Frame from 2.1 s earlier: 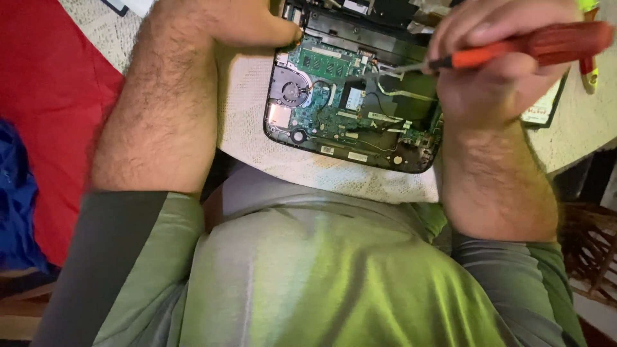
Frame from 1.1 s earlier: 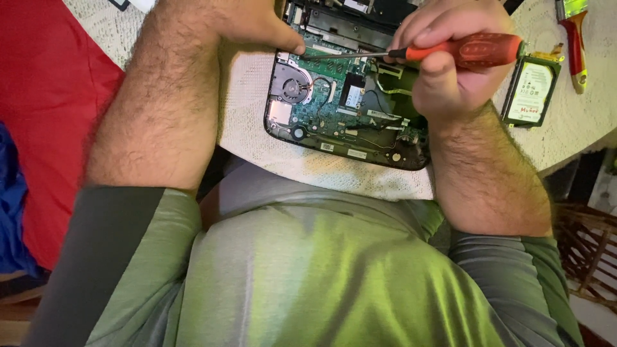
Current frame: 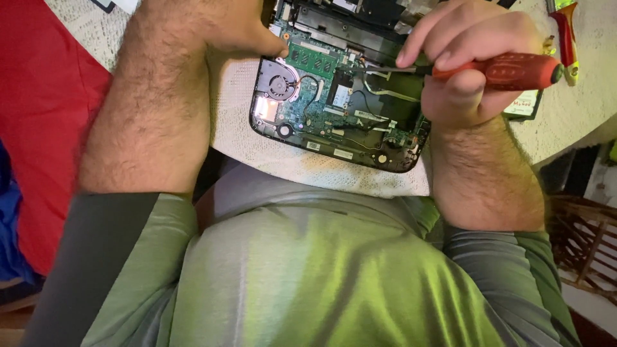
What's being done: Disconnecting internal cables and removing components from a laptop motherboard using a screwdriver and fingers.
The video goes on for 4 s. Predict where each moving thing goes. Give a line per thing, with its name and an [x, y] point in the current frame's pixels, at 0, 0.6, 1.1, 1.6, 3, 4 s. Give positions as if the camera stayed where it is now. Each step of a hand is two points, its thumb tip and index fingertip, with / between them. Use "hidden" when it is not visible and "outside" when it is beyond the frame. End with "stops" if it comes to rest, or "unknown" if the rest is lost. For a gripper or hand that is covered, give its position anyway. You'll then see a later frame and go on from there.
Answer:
red-handled screwdriver: [458, 71] [457, 70] [478, 69] [482, 94] [313, 92] [346, 96]
green RAM module: [311, 62] [311, 62] [314, 63] [312, 61] [296, 87] [191, 41]
opened black laptop: [342, 81] [343, 80] [344, 80] [345, 80] [355, 85] [355, 85]
left hand: [288, 49]/[253, 34] [286, 47]/[253, 32] [289, 61]/[246, 31] [287, 52]/[267, 5] [280, 98]/[278, 48] [206, 49]/[174, 49]
right hand: [471, 86]/[441, 65] [468, 82]/[439, 67] [501, 83]/[460, 64] [579, 131]/[454, 71] [311, 98]/[336, 92] [319, 92]/[344, 98]

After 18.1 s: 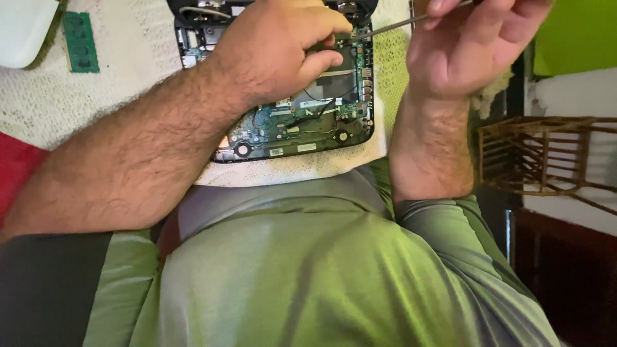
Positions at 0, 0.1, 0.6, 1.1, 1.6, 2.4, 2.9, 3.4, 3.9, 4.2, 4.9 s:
red-handled screwdriver: hidden [473, 4] [423, 77] [345, 104] outside [530, 38] [504, 118] [464, 103] [434, 104] [433, 108] [431, 115]
left hand: [338, 60]/[341, 36] [336, 54]/[328, 50] [343, 72]/[335, 75] [337, 95]/[328, 102] [336, 90]/[327, 82] [312, 114]/[311, 92] [313, 148]/[324, 114] [313, 149]/[325, 115] [308, 143]/[330, 127] [311, 150]/[311, 122] [309, 145]/[328, 126]

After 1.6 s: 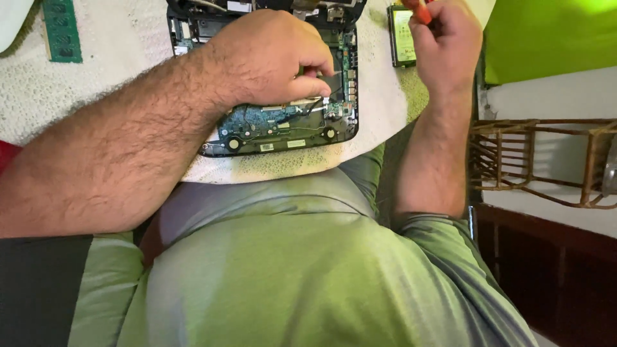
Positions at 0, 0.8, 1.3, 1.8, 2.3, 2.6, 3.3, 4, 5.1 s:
red-handled screwdriver: [420, 12] [492, 48] [476, 115] [445, 101] [423, 101] [423, 105] [420, 111] stops
left hand: [328, 91]/[318, 84] [304, 113]/[302, 93] [305, 146]/[315, 114] [304, 147]/[315, 116] [298, 142]/[319, 127] [302, 148]/[301, 121] [300, 143]/[317, 126] [299, 143]/[322, 129] [298, 141]/[325, 129]
right hand: [416, 21]/[415, 25] [488, 40]/[482, 32] [465, 115]/[576, 117] [433, 100]/[542, 90] [410, 104]/[506, 86] [410, 107]/[503, 92] [404, 112]/[492, 104] [402, 116]/[500, 110] [398, 111]/[493, 108]

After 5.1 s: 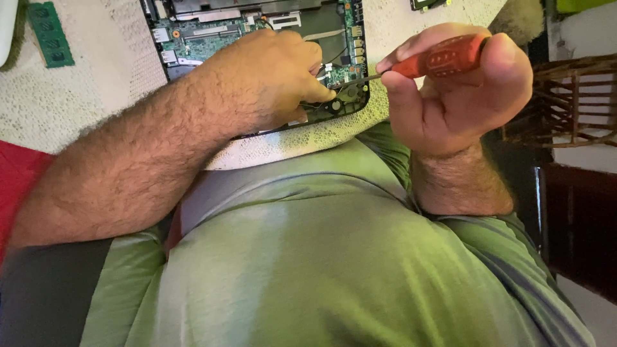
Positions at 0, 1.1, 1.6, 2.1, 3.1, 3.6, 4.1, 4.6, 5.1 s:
red-handled screwdriver: [407, 68] [396, 66] [401, 77] [382, 67] [390, 61] [405, 55] [435, 58] [421, 62] [408, 71]
left hand: [297, 116]/[327, 99] [334, 108]/[344, 78] [379, 92]/[357, 79] [367, 82]/[373, 76] [364, 89]/[353, 79] [317, 72]/[317, 72] [305, 76]/[324, 78] [307, 79]/[324, 77] [328, 91]/[338, 86]
right hand: [393, 67]/[503, 47] [456, 61]/[465, 27] [420, 99]/[444, 44] [446, 65]/[444, 15] [397, 78]/[435, 10] [402, 59]/[445, 5] [433, 65]/outside [421, 69]/[470, 8] [401, 75]/[448, 13]

